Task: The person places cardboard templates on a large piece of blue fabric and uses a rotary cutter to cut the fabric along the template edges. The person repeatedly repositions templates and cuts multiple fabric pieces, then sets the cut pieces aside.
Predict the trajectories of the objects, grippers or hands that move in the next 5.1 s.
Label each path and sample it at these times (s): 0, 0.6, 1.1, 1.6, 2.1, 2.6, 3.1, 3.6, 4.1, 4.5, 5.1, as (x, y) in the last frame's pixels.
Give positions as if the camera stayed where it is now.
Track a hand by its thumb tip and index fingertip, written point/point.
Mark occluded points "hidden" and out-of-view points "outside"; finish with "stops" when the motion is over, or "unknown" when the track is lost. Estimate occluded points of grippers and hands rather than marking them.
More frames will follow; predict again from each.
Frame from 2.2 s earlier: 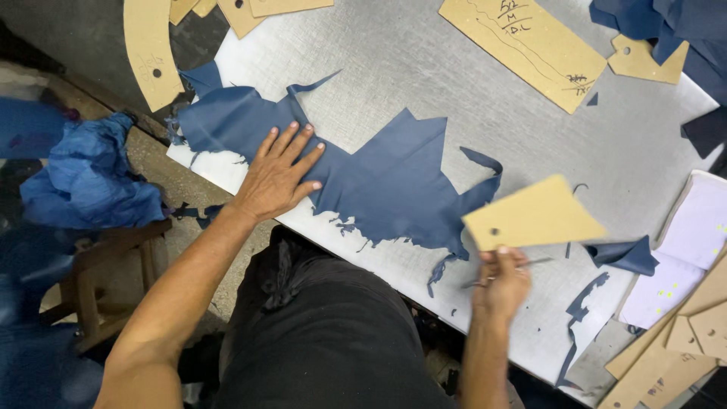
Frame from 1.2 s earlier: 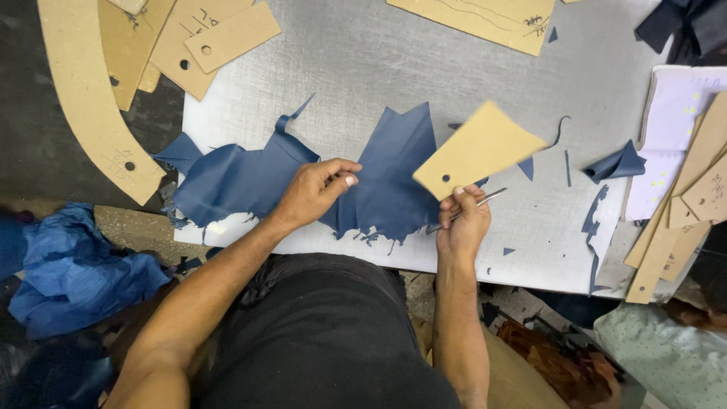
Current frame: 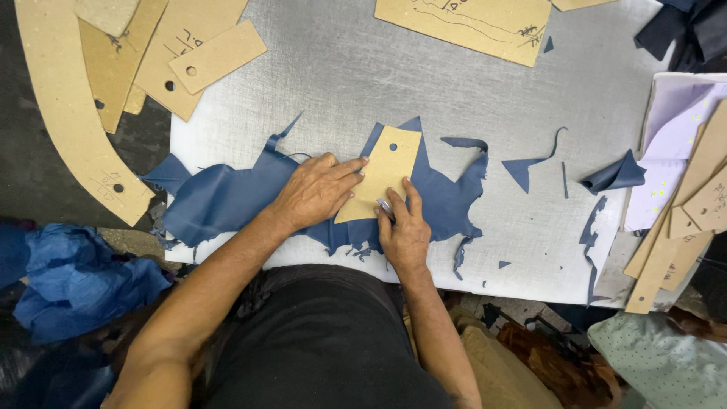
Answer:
tapered cardboard template with hole: (383, 173) (374, 196) (415, 182) (419, 187) (417, 187) (459, 158) (484, 152) (411, 210) (410, 208) (412, 202) (417, 204)
large ragged blue fabric piece: (324, 218) (324, 218) (324, 218) (324, 218) (332, 203) (318, 204) (334, 204) stops
slim metal cutting blade: (386, 209) (365, 248) (427, 252) (447, 244) (464, 226) (495, 216) (532, 203) (435, 243) (432, 241) (431, 239) (456, 239)
left hand: (352, 197)/(360, 178) (353, 196)/(356, 175) (403, 212)/(411, 199) (422, 218)/(423, 201) (364, 240)/(364, 224) (317, 244)/(314, 234) (324, 227)/(323, 217) (361, 253)/(365, 237) (366, 251)/(372, 239) (364, 246)/(371, 237) (371, 249)/(379, 237)
right hand: (378, 213)/(388, 195) (363, 242)/(369, 220) (427, 254)/(432, 234) (451, 249)/(453, 230) (461, 224)/(464, 210) (471, 193)/(473, 188) (503, 193)/(505, 193) (435, 241)/(435, 226) (439, 244)/(437, 219) (438, 242)/(438, 217) (461, 234)/(466, 213)

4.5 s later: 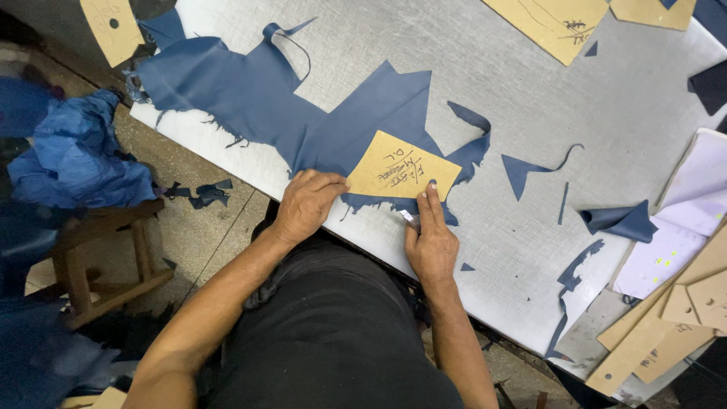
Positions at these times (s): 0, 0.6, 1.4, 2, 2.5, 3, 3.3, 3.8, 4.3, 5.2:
tapered cardboard template with hole: (401, 169) (405, 170) (382, 174) (401, 170) (406, 171) (416, 185) (414, 187) (417, 176) (419, 177) (410, 174)
slim metal cutting blade: (408, 218) (434, 227) (394, 141) (480, 189) (448, 225) (383, 171) (373, 174) (349, 202) (444, 212) (455, 206)
left hand: (335, 194)/(345, 187) (340, 197)/(351, 187) (414, 243)/(418, 195) (414, 214)/(428, 180) (405, 195)/(448, 176) (424, 166)/(428, 171) (423, 168)/(426, 172) (401, 176)/(437, 170) (398, 174)/(430, 172) (386, 172)/(417, 171)
right hand: (413, 224)/(423, 196) (441, 224)/(454, 202) (409, 158)/(403, 134) (485, 201)/(487, 188) (446, 233)/(453, 220) (374, 183)/(383, 176) (371, 170)/(377, 167) (361, 221)/(358, 207) (433, 215)/(428, 199) (379, 210)/(367, 191)

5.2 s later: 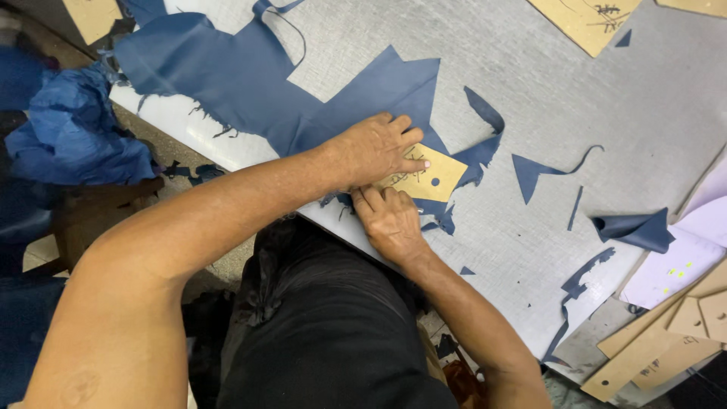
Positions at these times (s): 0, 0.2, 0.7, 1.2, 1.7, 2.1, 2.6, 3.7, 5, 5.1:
tapered cardboard template with hole: (413, 172) (410, 173) (552, 45) (640, 9) stops
large ragged blue fabric piece: (304, 120) (304, 120) (304, 120) (363, 144) (378, 164) (381, 148) (355, 152) (379, 83) (361, 69) (373, 74)
slim metal cutting blade: (461, 208) (464, 207) (427, 186) (544, 217) (568, 336) outside (467, 119) (483, 219) (492, 203) (513, 198)
tapered blue fabric cutout: hidden hidden (385, 164) (489, 206) (517, 274) (652, 161) (722, 18) stops
left hand: (387, 168)/(422, 167) (387, 161)/(423, 167) (502, 66)/(517, 61) (509, 168)/(529, 163) (504, 167)/(509, 167) (477, 168)/(507, 141) (302, 113)/(281, 87) outside (414, 240)/(443, 176) (399, 229)/(421, 162)
right hand: (378, 209)/(365, 189) (467, 215)/(451, 195) (433, 192)/(443, 193) (530, 209)/(544, 188) (535, 331)/(525, 339) (696, 161)/(704, 139) (465, 141)/(487, 115) (462, 208)/(476, 217) (477, 200)/(502, 199) (484, 203)/(503, 209)

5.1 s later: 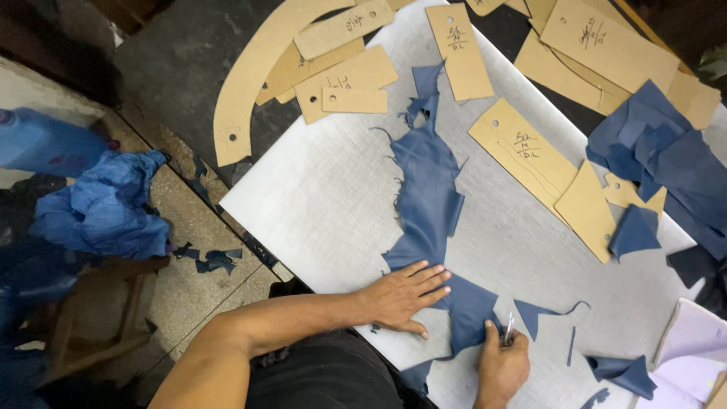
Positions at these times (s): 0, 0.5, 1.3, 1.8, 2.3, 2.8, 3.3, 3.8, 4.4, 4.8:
slim metal cutting blade: (509, 328) (498, 340) (482, 358) (460, 353) (473, 382) (497, 374) (490, 316) (426, 273) (487, 311) (463, 367)
rounded rectangular yellow cardboard template: (309, 68) (309, 68) (309, 68) (290, 73) (359, 174) (455, 291) (450, 292) (443, 294) (443, 298) (449, 303)
long curved cardboard template: (252, 59) (252, 59) (237, 22) (248, 166) stops
pale rounded cardboard template with writing: (344, 28) (344, 28) outside (287, 52) hidden hidden hidden hidden hidden hidden
left hand: (427, 341)/(449, 288) (379, 117)/(385, 91) (267, 55)/(278, 30) (257, 93)/(257, 86) (264, 157)/(280, 149) (444, 343)/(443, 295) (442, 358)/(443, 307) (443, 361)/(441, 307) (455, 332)/(477, 302) (449, 304)/(449, 303)
right hand: (487, 329)/(500, 337) (507, 343)/(519, 353) (473, 350)/(480, 355) (450, 357)/(457, 364) (462, 377)/(458, 387) (491, 387)/(495, 367) (492, 324)/(494, 318) (443, 293)/(440, 275) (483, 322)/(487, 320) (455, 374)/(461, 371)

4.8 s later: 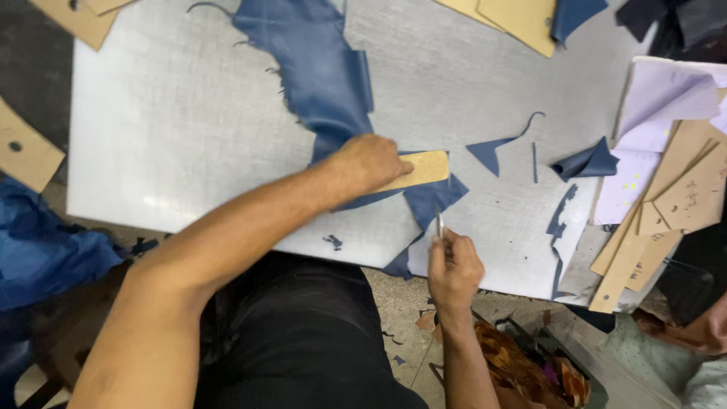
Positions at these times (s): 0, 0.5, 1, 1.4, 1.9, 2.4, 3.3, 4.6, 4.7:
large ragged blue fabric piece: (332, 100) (332, 100) (332, 100) (332, 100) (343, 71) (399, 101) (333, 72) (284, 195) (296, 204)
slim metal cutting blade: (440, 227) (357, 212) (372, 192) (473, 170) (477, 181) (702, 122) (518, 218) (299, 132) (329, 150)
rounded rectangular yellow cardboard template: (403, 172) (407, 170) (415, 167) (400, 162) (432, 31) stops
rectangular blue fabric cutout: hidden hidden hidden hidden (468, 169) outside (722, 31) stops
triangular blue scrap with thin tail: (486, 153) (486, 153) (486, 153) (486, 153) (486, 153) (486, 153) (525, 200) hidden hidden
thin jagged blue fabric strip: (557, 227) (557, 227) (557, 227) (557, 227) (557, 227) (557, 227) (581, 258) hidden hidden
left hand: (402, 174)/(404, 172) (403, 165)/(410, 163) (392, 170)/(423, 159) (367, 164)/(408, 152) (433, 175)/(449, 153) (519, 146)/(515, 120) (296, 129)/(284, 126) (227, 239)/(221, 224) (244, 238)/(234, 231)
right hand: (435, 237)/(439, 232) (364, 224)/(365, 219) (384, 200)/(373, 189) (490, 173)/(483, 166) (468, 175)/(476, 177) (685, 119)/(701, 110) (521, 211)/(523, 214) (301, 143)/(313, 124) (329, 162)/(340, 154)

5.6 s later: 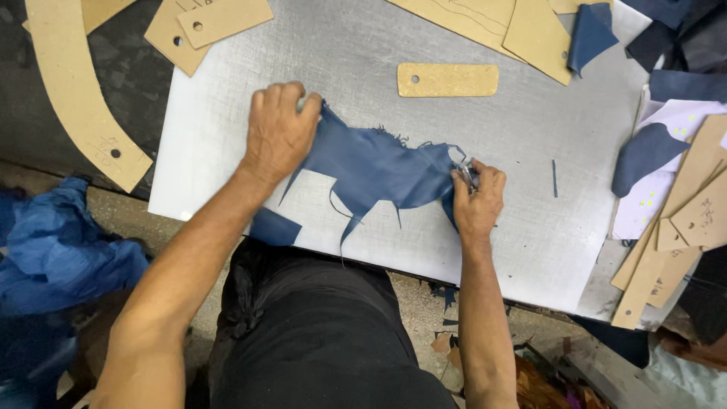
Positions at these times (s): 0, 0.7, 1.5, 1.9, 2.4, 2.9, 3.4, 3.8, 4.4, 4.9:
tapered cardboard template with hole: (537, 39) (537, 39) (506, 55) (601, 135) (364, 162) (363, 162) (369, 159) (400, 139) (371, 162) (372, 161)
large ragged blue fabric piece: (375, 168) (398, 161) (362, 173) (368, 149) (398, 175) stops
slim metal cutting blade: (467, 175) (461, 182) (523, 64) (627, 166) (384, 200) (441, 214) (441, 219) (438, 199) (433, 167) (467, 161)
left hand: (316, 115)/(315, 105) (405, 213)/(396, 159) (238, 187)/(236, 195) (223, 56)/(232, 35) (313, 163)/(321, 146) (327, 176)/(328, 150) (331, 153)/(331, 147) (384, 250)/(379, 251) (337, 183)/(333, 154) (371, 195)/(370, 167)
right hand: (456, 175)/(475, 169) (462, 189)/(472, 188) (502, 95)/(536, 50) (574, 161)/(578, 156) (362, 196)/(356, 201) (430, 210)/(434, 216) (426, 218)/(427, 223) (442, 180)/(444, 173) (414, 180)/(417, 171) (450, 165)/(470, 161)

